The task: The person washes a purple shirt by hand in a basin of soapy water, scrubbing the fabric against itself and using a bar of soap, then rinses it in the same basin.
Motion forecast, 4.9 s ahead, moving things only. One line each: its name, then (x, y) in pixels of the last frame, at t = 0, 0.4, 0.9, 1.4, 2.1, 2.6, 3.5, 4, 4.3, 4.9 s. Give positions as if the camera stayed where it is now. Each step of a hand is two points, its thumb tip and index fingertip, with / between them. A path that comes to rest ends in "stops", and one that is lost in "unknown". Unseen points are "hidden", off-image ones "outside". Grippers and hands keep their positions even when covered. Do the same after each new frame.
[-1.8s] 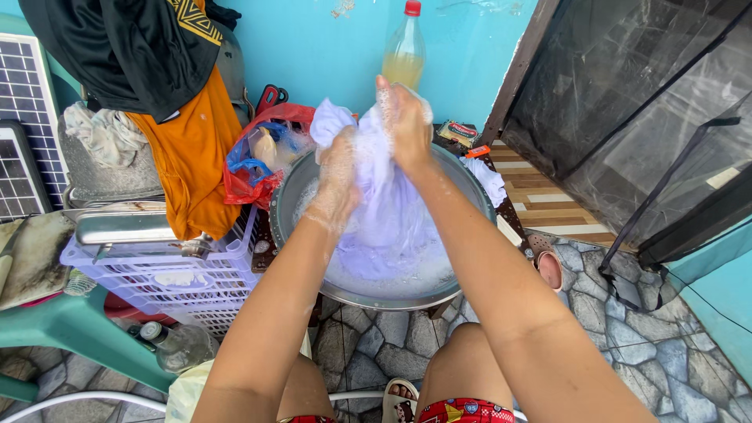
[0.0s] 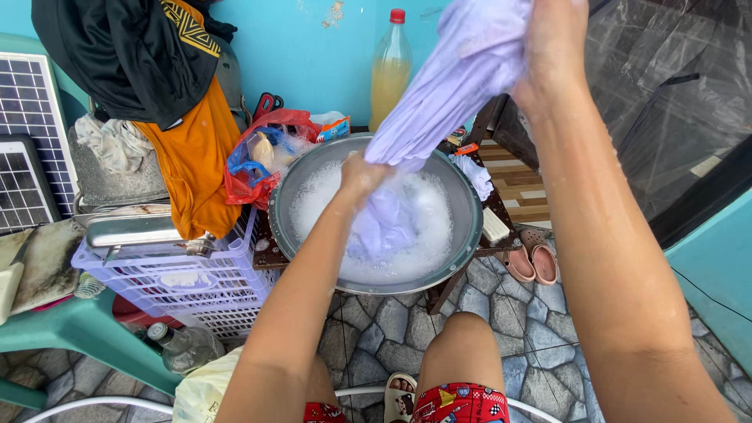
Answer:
light purple shirt: (429, 106) (393, 150) (373, 167) (368, 157) (377, 184) (395, 138) (394, 161) (383, 191) (387, 197) (381, 163)
left hand: (385, 160)/(376, 150) (378, 101)/(394, 93) (326, 153)/(338, 147) (364, 134)/(384, 137) (386, 133)/(399, 146) (336, 129)/(376, 135) (367, 116)/(394, 125) (415, 146)/(426, 155) (426, 163)/(428, 171) (325, 156)/(335, 161)
right hand: outside (431, 144)/(413, 160) (427, 140)/(412, 136) (388, 174)/(388, 155) (375, 241)/(370, 216) (439, 130)/(421, 126) (429, 165)/(435, 160) (400, 220)/(400, 212) (396, 228)/(384, 222) (406, 134)/(414, 136)

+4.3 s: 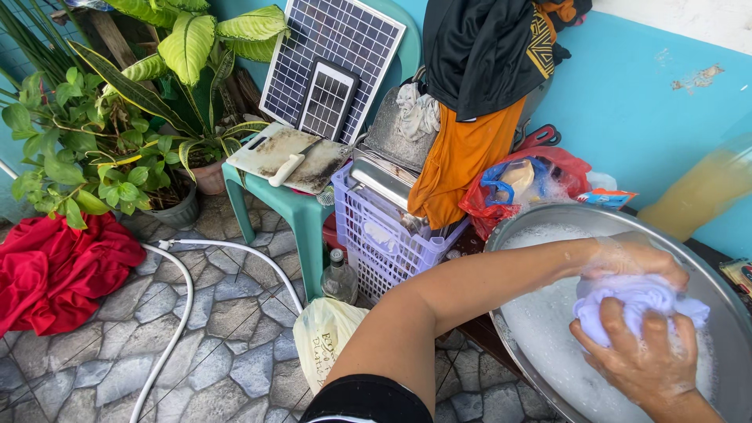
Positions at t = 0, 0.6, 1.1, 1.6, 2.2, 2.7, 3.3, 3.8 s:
light purple shirt: (635, 305) (640, 260) outside outside outside (483, 141) stops
left hand: (683, 289)/(676, 298) (560, 208)/(564, 217) (538, 261)/(538, 255) (473, 244)/(493, 205) (471, 246)/(487, 203) (431, 238)/(443, 197) (300, 274)/(280, 238) (263, 258)/(248, 245)
right hand: (593, 332)/(583, 316) (696, 247)/(707, 255) outside (748, 321)/outside (727, 303)/(724, 287) (647, 332)/(673, 294) (386, 290)/(359, 267) (269, 256)/(258, 247)

